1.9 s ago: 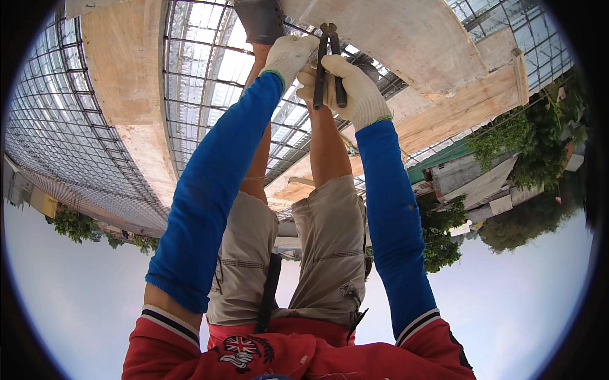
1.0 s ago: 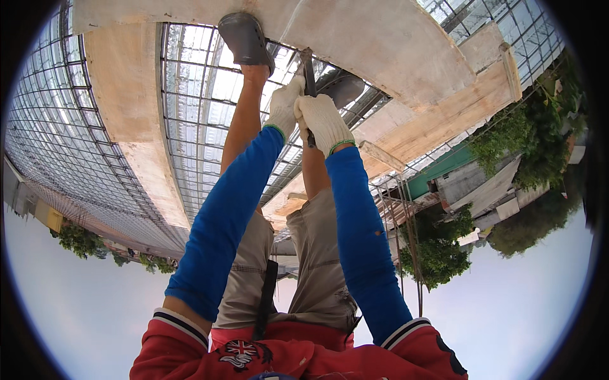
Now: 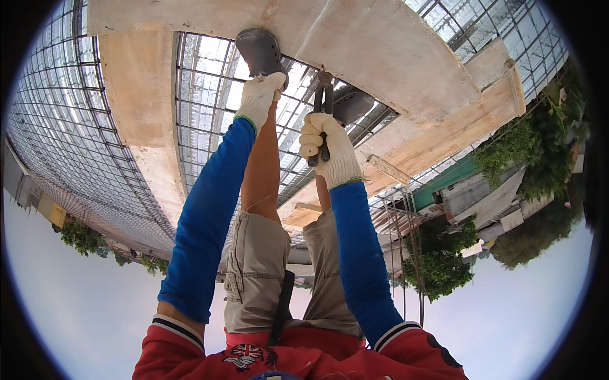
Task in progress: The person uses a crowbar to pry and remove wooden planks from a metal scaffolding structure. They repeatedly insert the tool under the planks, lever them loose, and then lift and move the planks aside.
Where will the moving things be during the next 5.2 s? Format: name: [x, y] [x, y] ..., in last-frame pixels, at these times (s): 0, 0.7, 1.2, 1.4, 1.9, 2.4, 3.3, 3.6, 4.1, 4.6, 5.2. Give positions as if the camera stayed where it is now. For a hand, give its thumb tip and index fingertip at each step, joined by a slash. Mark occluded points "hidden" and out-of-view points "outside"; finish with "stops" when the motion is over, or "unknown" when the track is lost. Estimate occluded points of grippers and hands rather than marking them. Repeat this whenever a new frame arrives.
long dark steel pincers: [323, 109] [338, 103] [327, 145] [322, 148] [322, 149] [333, 105] [325, 94] [325, 91] [329, 94] [331, 94] [347, 104]
left hand: [281, 73]/[275, 86] [298, 75]/[294, 87] [289, 58]/[309, 74] [315, 77]/[316, 84] [306, 45]/[313, 63] [338, 151]/[332, 155] [323, 120]/[322, 131] [321, 119]/[321, 130] [327, 124]/[329, 140] [331, 127]/[329, 142] [330, 117]/[331, 136]
right hand: [313, 118]/[325, 128] [324, 145]/[325, 147] [317, 177]/[317, 179] [310, 182]/[311, 180] [316, 172]/[310, 172] [319, 124]/[317, 125] [322, 96]/[311, 96] [321, 95]/[309, 97] [326, 99]/[311, 101] [326, 92]/[314, 93] [350, 105]/[337, 108]

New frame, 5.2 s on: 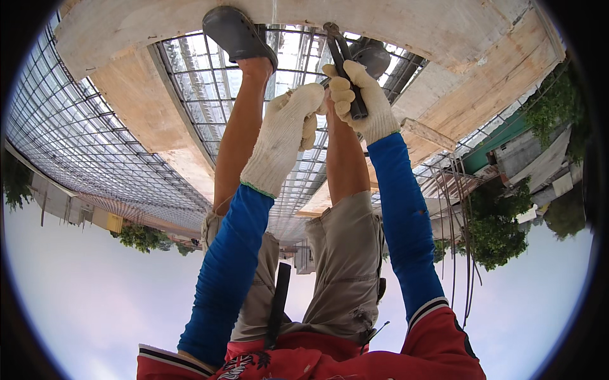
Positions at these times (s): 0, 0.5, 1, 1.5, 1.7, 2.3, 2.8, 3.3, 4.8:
long dark steel pincers: [343, 65] [365, 68] [375, 51] [366, 37] [373, 7] [367, 93] [371, 72] [379, 70] [345, 72]
left hand: [312, 88]/[321, 110] [324, 87]/[334, 109] [323, 87]/[328, 100] [323, 82]/[327, 103] [328, 80]/[333, 103] [322, 84]/[326, 100] [322, 86]/[326, 99] [327, 91]/[335, 98] [329, 97]/[333, 112]
right hand: [348, 65]/[332, 72] [367, 72]/[361, 82] [384, 69]/[390, 73] [381, 59]/[383, 57] [393, 35]/[397, 26] [383, 109]/[389, 98] [365, 92]/[374, 94] [382, 92]/[382, 77] [341, 95]/[341, 93]

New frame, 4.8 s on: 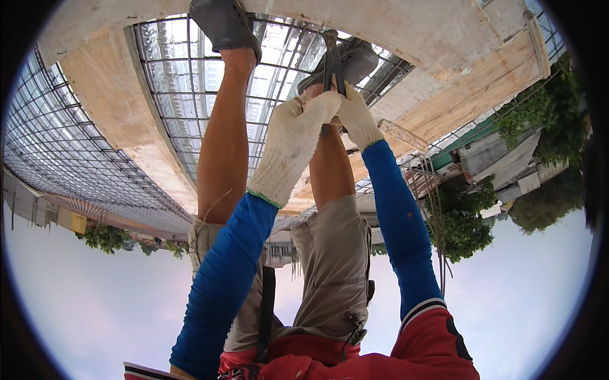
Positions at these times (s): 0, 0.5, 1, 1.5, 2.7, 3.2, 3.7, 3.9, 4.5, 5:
long dark steel pincers: [334, 70] [318, 65] [317, 66] [344, 65] [346, 64] [353, 62] [362, 62] [347, 82] [350, 73] [355, 65]
left hand: [327, 96]/[327, 112] [326, 94]/[321, 108] [326, 99]/[324, 115] [324, 93]/[323, 103] [349, 112]/[332, 104] [334, 103]/[325, 94] [335, 100]/[337, 99] [333, 101]/[334, 102] [324, 107]/[326, 104] [332, 108]/[332, 113]
right hand: [328, 94]/[327, 91] [311, 85]/[313, 74] [315, 79]/[307, 76] [343, 81]/[336, 85] [345, 78]/[342, 88] [354, 77]/[358, 87] [366, 86]/[371, 85] [346, 111]/[348, 104] [367, 94]/[373, 82] [383, 83]/[391, 84]

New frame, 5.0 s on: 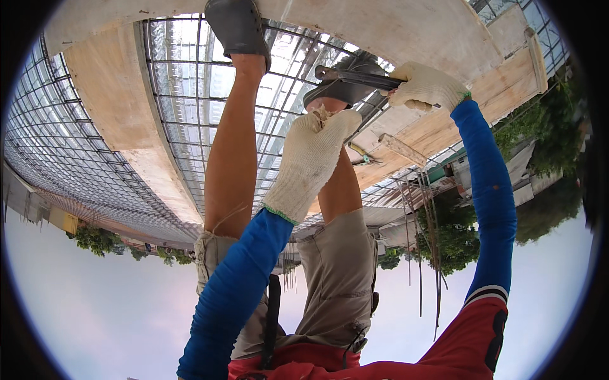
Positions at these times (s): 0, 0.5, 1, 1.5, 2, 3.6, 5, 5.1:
long dark steel pincers: [366, 80] [388, 68] [324, 69] [330, 68] [336, 67] [323, 56] [140, 41] [144, 40]
left hand: [345, 121]/[343, 126] [353, 135]/[347, 135] [327, 136]/[316, 136] [321, 146]/[309, 145] [341, 150]/[319, 151] [357, 143]/[342, 131] [51, 146]/[72, 142] [42, 148]/[60, 144]
right hand: [393, 99]/[400, 100] [376, 98]/[382, 99] [301, 84]/[313, 91] [308, 69]/[315, 78] [313, 74]/[321, 79] [295, 86]/[308, 87] [136, 47]/[143, 61] [140, 45]/[147, 57]

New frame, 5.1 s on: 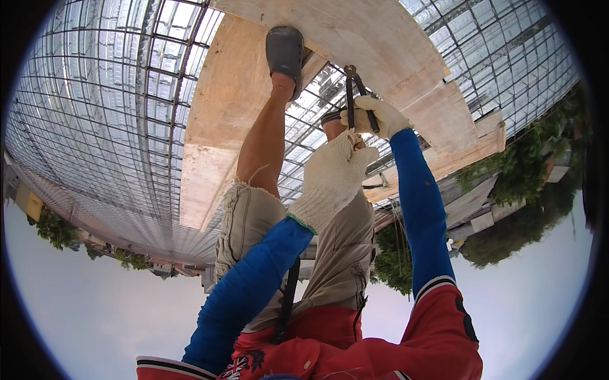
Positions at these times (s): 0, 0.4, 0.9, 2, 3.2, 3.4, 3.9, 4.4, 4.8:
long dark steel pincers: [357, 95] [355, 92] [355, 96] [348, 102] [354, 180] [348, 180] [325, 31] outside outside
left hand: [371, 153]/[360, 152] [363, 154]/[351, 160] [363, 153]/[348, 157] [341, 144]/[339, 151] [335, 121]/[337, 131] [319, 105]/[315, 121] [290, 82]/[298, 80] [290, 62]/[299, 68] [347, 60]/[350, 70]
right hand: [359, 99]/[349, 105] [359, 86]/[342, 81] [357, 91]/[346, 90] [343, 108]/[345, 115] [363, 230]/[359, 220] [354, 222]/[348, 195] [341, 46]/[343, 40] outside outside

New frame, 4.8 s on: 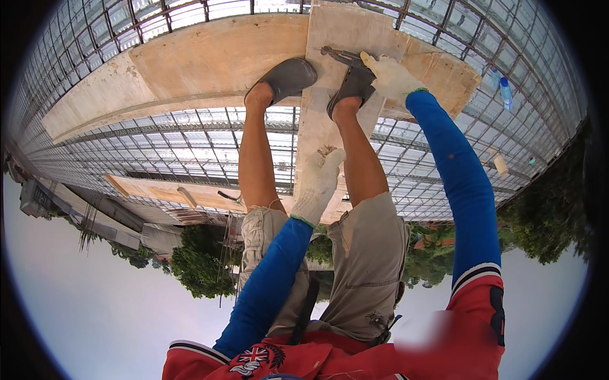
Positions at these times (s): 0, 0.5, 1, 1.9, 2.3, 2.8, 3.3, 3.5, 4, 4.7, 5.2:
long dark steel pincers: [352, 62] [345, 61] [347, 77] [295, 213] [237, 198] [327, 171] [365, 141] [362, 145] [287, 173] [287, 216] [294, 189]
pale notched plywood plank: [335, 100] [335, 100] [335, 100] [335, 100] [335, 100] [335, 100] [335, 100] [326, 118] [279, 140] [266, 145] [257, 138]
left hand: [344, 153]/[339, 158] [351, 152]/[349, 158] [328, 146]/[324, 149] [304, 101]/[308, 107] [247, 74]/[254, 87] [254, 137]/[259, 138] [259, 191]/[260, 184] [270, 177]/[264, 178] [302, 133]/[283, 139] [273, 134]/[257, 145] [260, 134]/[247, 140]
right hand: [377, 81]/[364, 54] [369, 78]/[357, 56] [364, 98]/[366, 83] [301, 278]/[290, 230] [228, 257]/[222, 229] [304, 189]/[308, 189] [357, 146]/[364, 142] [349, 160]/[358, 153] [279, 191]/[290, 184] [279, 216]/[279, 217] [295, 200]/[297, 196]

